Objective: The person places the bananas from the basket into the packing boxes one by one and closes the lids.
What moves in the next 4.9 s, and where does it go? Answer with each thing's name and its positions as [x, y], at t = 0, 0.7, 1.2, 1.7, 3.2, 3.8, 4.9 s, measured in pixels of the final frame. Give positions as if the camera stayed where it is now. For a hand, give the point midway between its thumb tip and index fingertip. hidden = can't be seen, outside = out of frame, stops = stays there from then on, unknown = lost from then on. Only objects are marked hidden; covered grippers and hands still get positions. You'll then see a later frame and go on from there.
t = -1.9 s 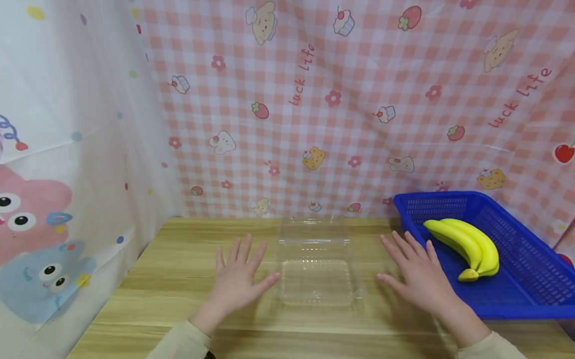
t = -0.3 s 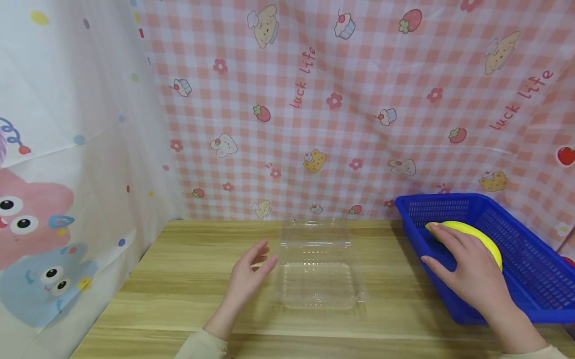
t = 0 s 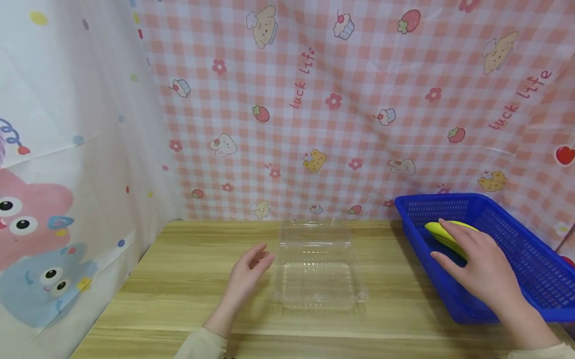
yellow banana bunch: [449, 233] [449, 233] [449, 233] [449, 233] [449, 233] [468, 243] [471, 243]
left hand: [269, 247] [270, 252] [274, 256] stops
right hand: [426, 236] [441, 222] [444, 216] [444, 212] [444, 207] [439, 219] [438, 231]

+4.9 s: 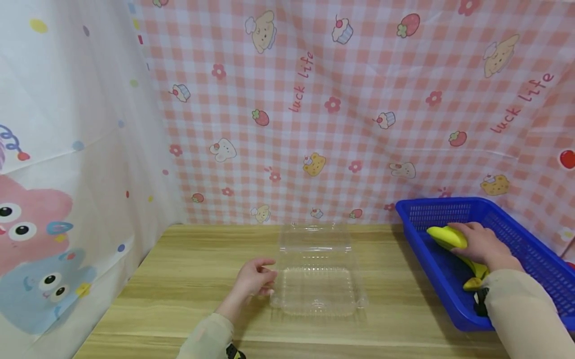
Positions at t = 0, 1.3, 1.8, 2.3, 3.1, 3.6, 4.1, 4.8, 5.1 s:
yellow banana bunch: [470, 249] [472, 237] [469, 223] [453, 212] [401, 217] [369, 231] [343, 240] [323, 260] [319, 266]
right hand: [440, 235] [443, 220] [443, 208] [428, 200] [381, 209] [353, 224] [329, 236] [311, 258] [307, 263]

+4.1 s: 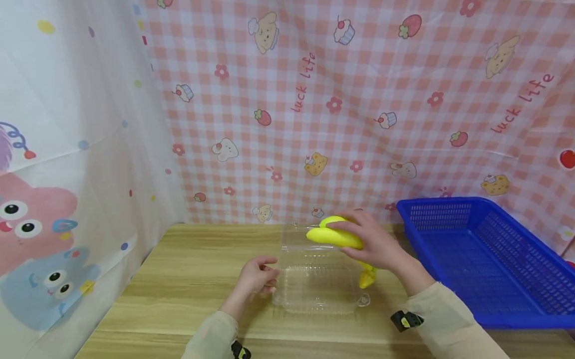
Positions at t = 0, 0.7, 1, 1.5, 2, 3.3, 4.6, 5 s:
yellow banana bunch: [344, 239] [324, 258] [321, 265] [316, 273] [314, 277] [319, 273] stops
left hand: [278, 263] [278, 263] [279, 263] [278, 263] [278, 263] [278, 263] [272, 246] [274, 240]
right hand: [331, 235] [312, 256] [308, 262] [304, 272] [303, 277] [319, 259] [354, 236] [359, 232]

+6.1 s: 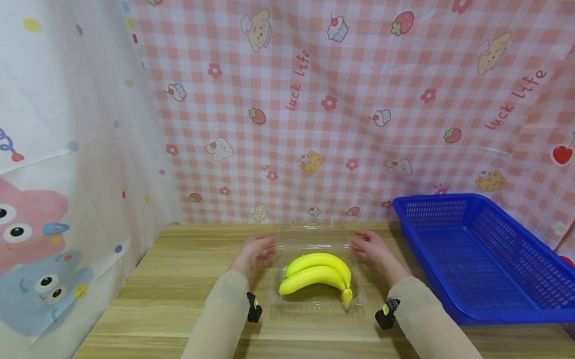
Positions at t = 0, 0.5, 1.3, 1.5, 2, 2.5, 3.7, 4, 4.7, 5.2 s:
left hand: [273, 236] [276, 236] [276, 234] [276, 234] [276, 231] [275, 229] [272, 240] [271, 245] [272, 256] [271, 259]
right hand: [349, 234] [346, 235] [346, 234] [346, 233] [347, 229] [348, 224] [353, 239] [355, 244] [354, 257] [354, 260]

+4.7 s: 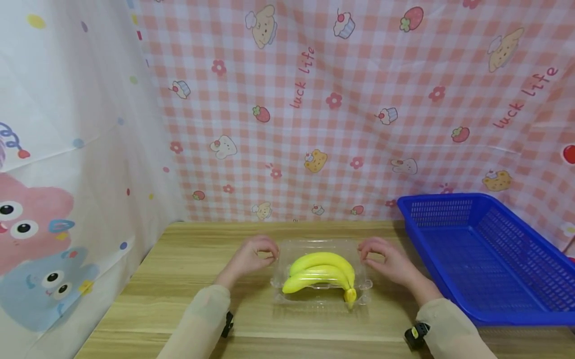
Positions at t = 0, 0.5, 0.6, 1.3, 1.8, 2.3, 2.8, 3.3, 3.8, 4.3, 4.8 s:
left hand: [276, 255] [275, 258] [275, 258] [275, 258] [275, 262] [274, 266] [271, 270] [272, 276] [275, 278] stops
right hand: [358, 256] [359, 259] [358, 259] [359, 259] [359, 262] [361, 264] [364, 263] [364, 273] [361, 278] [359, 281] [360, 283]

